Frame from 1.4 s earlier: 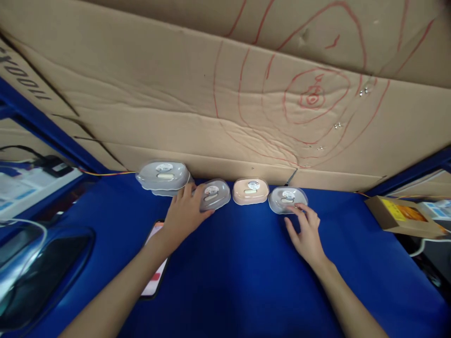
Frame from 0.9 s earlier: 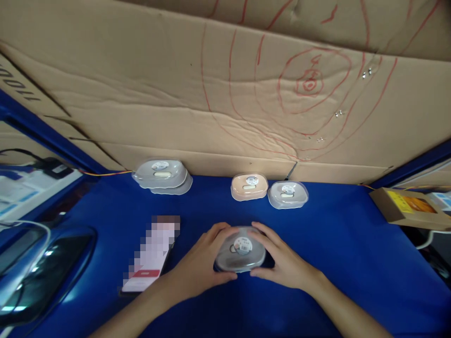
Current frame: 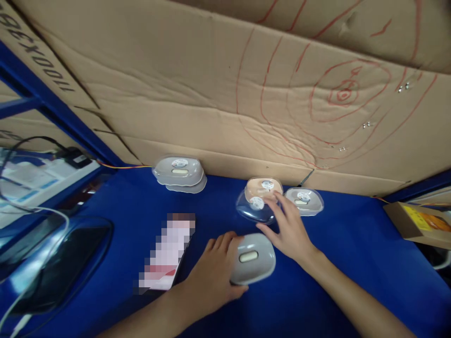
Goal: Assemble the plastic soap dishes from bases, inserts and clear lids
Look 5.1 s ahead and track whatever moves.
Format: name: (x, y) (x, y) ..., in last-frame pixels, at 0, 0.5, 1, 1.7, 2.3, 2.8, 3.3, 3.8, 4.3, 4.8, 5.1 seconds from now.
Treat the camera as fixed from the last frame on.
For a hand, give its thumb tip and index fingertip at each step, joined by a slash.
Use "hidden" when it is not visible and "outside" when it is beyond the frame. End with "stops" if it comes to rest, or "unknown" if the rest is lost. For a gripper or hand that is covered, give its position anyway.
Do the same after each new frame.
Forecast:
clear plastic lid with sticker: (255, 207) (226, 194) stops
gray slotted soap dish insert: (250, 258) (257, 282) (254, 247) (259, 226) (228, 221) stops
cream soap dish base: (249, 257) (255, 281) (253, 246) (265, 297) (255, 293) (234, 270) (225, 249) stops
clear plastic lid with sticker: (265, 188) (265, 188) (265, 188) (265, 188) (265, 188) (267, 189) (269, 213) (270, 195) stops
peach slotted soap dish insert: (264, 189) (264, 189) (264, 189) (264, 189) (264, 189) (267, 192) (267, 216) (251, 251) (252, 255) (254, 260) (283, 231)
cream soap dish base: hidden hidden hidden hidden hidden hidden hidden (251, 251) (252, 254) (255, 260) (256, 262)
left hand: (242, 291)/(247, 247) (247, 319)/(259, 254) (251, 278)/(246, 227) (261, 333)/(269, 263) (250, 331)/(258, 268) (221, 309)/(242, 251) (241, 245)/(258, 237) (227, 226)/(257, 237) (226, 227)/(257, 237) (229, 232)/(260, 243) (233, 232)/(261, 239)
right hand: (259, 226)/(261, 201) (234, 209)/(234, 190) (254, 236)/(243, 210) (266, 241)/(259, 223) (241, 237)/(235, 209) (270, 204)/(267, 181) (269, 229)/(269, 191) (265, 216)/(268, 182) (265, 209)/(262, 188) (263, 311)/(254, 249) (287, 259)/(286, 221)

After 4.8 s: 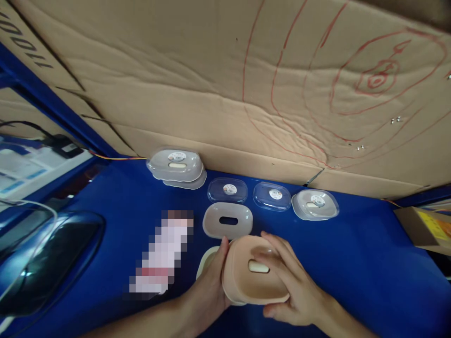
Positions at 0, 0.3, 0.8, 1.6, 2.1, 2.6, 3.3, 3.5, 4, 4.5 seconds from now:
peach slotted soap dish insert: (256, 269) (291, 238) (273, 225) stops
cream soap dish base: (258, 269) (258, 270) (260, 280) (293, 287) (281, 267) stops
clear plastic lid with sticker: (315, 203) (315, 203) (315, 203) (315, 203) (315, 203) (318, 220) (301, 268) (319, 212) (309, 204) (312, 200)
gray slotted soap dish insert: (314, 206) (314, 206) (314, 206) (314, 206) (314, 206) (317, 223) (263, 283) (260, 279) (258, 277) (259, 283)
left hand: (230, 235)/(263, 248) (234, 236)/(265, 243) (243, 241)/(271, 255) (261, 329)/(272, 298) (262, 320)/(270, 293) (260, 315)/(269, 305) (238, 245)/(265, 246) (233, 236)/(263, 245) (236, 234)/(261, 243) (238, 241)/(264, 248)
right hand: (265, 326)/(256, 255) (293, 269)/(293, 226) (277, 243)/(277, 214) (302, 307)/(283, 277) (303, 243)/(298, 218) (313, 232)/(320, 206) (284, 300)/(295, 235) (310, 224)/(323, 200) (310, 218)/(308, 199) outside/(253, 267)

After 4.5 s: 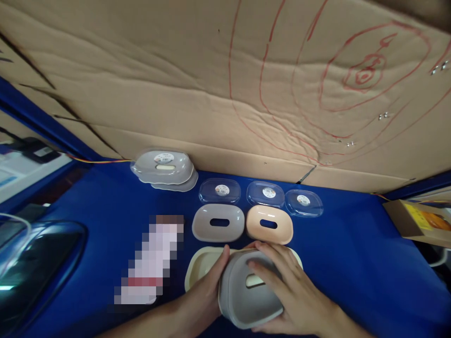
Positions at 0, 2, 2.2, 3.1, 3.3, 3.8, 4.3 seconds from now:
cream soap dish base: (208, 269) (208, 269) (208, 269) (208, 269) (208, 269) (218, 265) (227, 278)
gray slotted soap dish insert: (252, 286) (315, 228) stops
cream soap dish base: (254, 281) hidden (347, 299) (321, 269) (331, 271) stops
left hand: (231, 244)/(259, 249) (247, 286)/(274, 297) (253, 295)/(273, 303) (251, 320)/(262, 322) (251, 312)/(262, 315) (235, 275)/(249, 277) (227, 266)/(234, 273)

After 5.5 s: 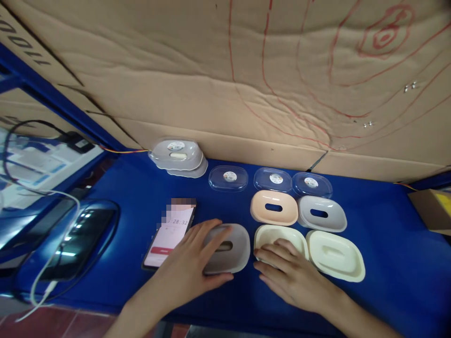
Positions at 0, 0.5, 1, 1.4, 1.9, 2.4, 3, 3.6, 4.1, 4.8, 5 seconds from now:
clear plastic lid with sticker: (228, 177) (228, 177) (228, 177) (228, 177) (228, 177) (231, 178) (233, 237) (232, 236) (226, 195) (227, 172) (226, 172)
gray slotted soap dish insert: (224, 248) (229, 246) (231, 246) (232, 245) (232, 238) (233, 241) (233, 241) (233, 239) (227, 199) (227, 175) (226, 174)
left hand: (223, 268)/(232, 229) (229, 268)/(237, 236) (233, 267)/(246, 240) (231, 267)/(244, 241) (233, 256)/(242, 240) (234, 191)/(236, 166) (228, 258)/(241, 220) (229, 256)/(240, 220) (228, 210)/(229, 182) (238, 194)/(242, 179) (271, 267)/(275, 248)
right hand: (261, 273)/(253, 267) (262, 274)/(255, 268) (264, 272)/(254, 264) (261, 267)/(250, 257) (259, 267)/(251, 252) (264, 265)/(252, 251) (264, 263)/(255, 252) (264, 263)/(256, 253) (265, 264)/(255, 254) (283, 244)/(272, 233) (289, 228)/(280, 217)

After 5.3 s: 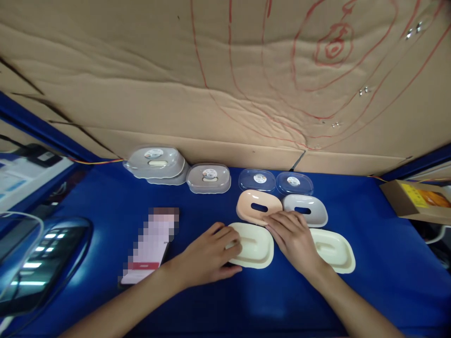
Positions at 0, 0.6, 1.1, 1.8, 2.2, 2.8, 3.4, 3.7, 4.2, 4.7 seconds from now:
clear plastic lid with sticker: (256, 179) (256, 179) (256, 179) (256, 179) (256, 180) (251, 197) (241, 226) (241, 227) (241, 224) (250, 182)
peach slotted soap dish insert: (259, 207) (243, 233) (241, 234) (240, 233) (238, 236) (240, 230) (240, 230) (240, 231) (240, 229) (249, 185)
cream soap dish base: (249, 245) (238, 233) (235, 234) (233, 239) (231, 241) (235, 232) hidden hidden hidden hidden
left hand: (239, 266)/(240, 249) (237, 256)/(235, 210) (239, 259)/(238, 218) (246, 268)/(247, 222) (232, 258)/(241, 222) (234, 252)/(230, 205) (238, 249)/(228, 202) (238, 248)/(232, 204) (236, 244)/(230, 205) (234, 244)/(240, 214)
right hand: (270, 224)/(262, 217) (256, 255)/(245, 249) (252, 258)/(243, 252) (254, 257)/(244, 247) (262, 197)/(256, 182) (254, 209)/(252, 191) (251, 248)/(233, 226) (253, 247)/(232, 223) (252, 242)/(233, 220) (256, 195)/(244, 179)

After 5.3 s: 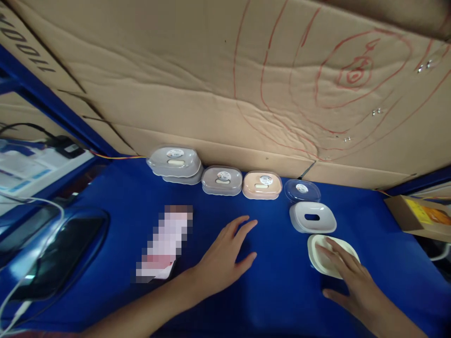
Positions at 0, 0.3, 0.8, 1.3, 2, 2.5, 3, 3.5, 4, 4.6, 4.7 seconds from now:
clear plastic lid with sticker: (302, 191) (302, 191) (302, 191) (302, 191) (302, 191) (295, 209) (254, 254) stops
gray slotted soap dish insert: (313, 218) (313, 218) (311, 217) (296, 226) (261, 256) (254, 249) (254, 254) (252, 250) stops
cream soap dish base: (333, 256) (279, 259) (254, 247) (257, 250) (260, 254) (254, 248) hidden hidden hidden hidden hidden
left hand: (252, 253)/(258, 223) (245, 222)/(262, 228) (233, 216)/(257, 224) (238, 221)/(261, 229) (244, 227)/(261, 232) (238, 222)/(255, 226) (240, 222)/(259, 228) (238, 221)/(256, 228) (238, 221)/(256, 227) stops
right hand: (324, 278)/(316, 248) (274, 282)/(267, 269) (304, 230)/(298, 205) (286, 245)/(285, 213) (296, 209)/(299, 189) (292, 221)/(297, 197) (255, 285)/(253, 241) (251, 282)/(249, 241) (254, 295)/(250, 248) (252, 285)/(246, 253) (252, 283)/(244, 253)

